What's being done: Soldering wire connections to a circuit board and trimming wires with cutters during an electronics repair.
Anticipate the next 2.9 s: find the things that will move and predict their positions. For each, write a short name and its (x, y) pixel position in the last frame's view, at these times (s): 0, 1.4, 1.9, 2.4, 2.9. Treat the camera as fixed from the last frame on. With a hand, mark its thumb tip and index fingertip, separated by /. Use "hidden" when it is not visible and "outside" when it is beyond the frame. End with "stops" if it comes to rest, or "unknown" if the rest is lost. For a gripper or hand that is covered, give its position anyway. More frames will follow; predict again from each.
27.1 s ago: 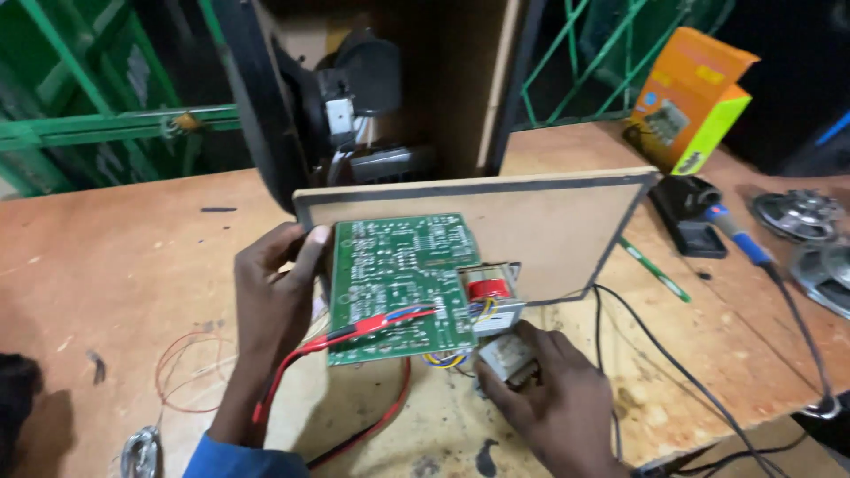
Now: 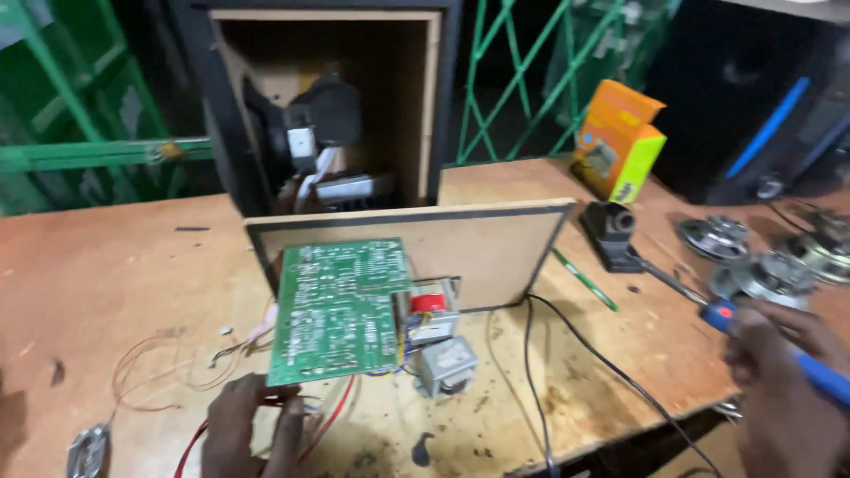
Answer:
blue-handled soldering iron: (764, 340) (630, 275) stops
left hand: (295, 402)/(293, 390) (367, 368)/(375, 337) (378, 356)/(381, 343) (385, 364)/(370, 337) (390, 388)/(384, 386)
right hand: (744, 320)/(734, 329) (577, 309)/(562, 303) (378, 377)/(389, 328) (386, 373)/(391, 341) (387, 351)/(398, 345)

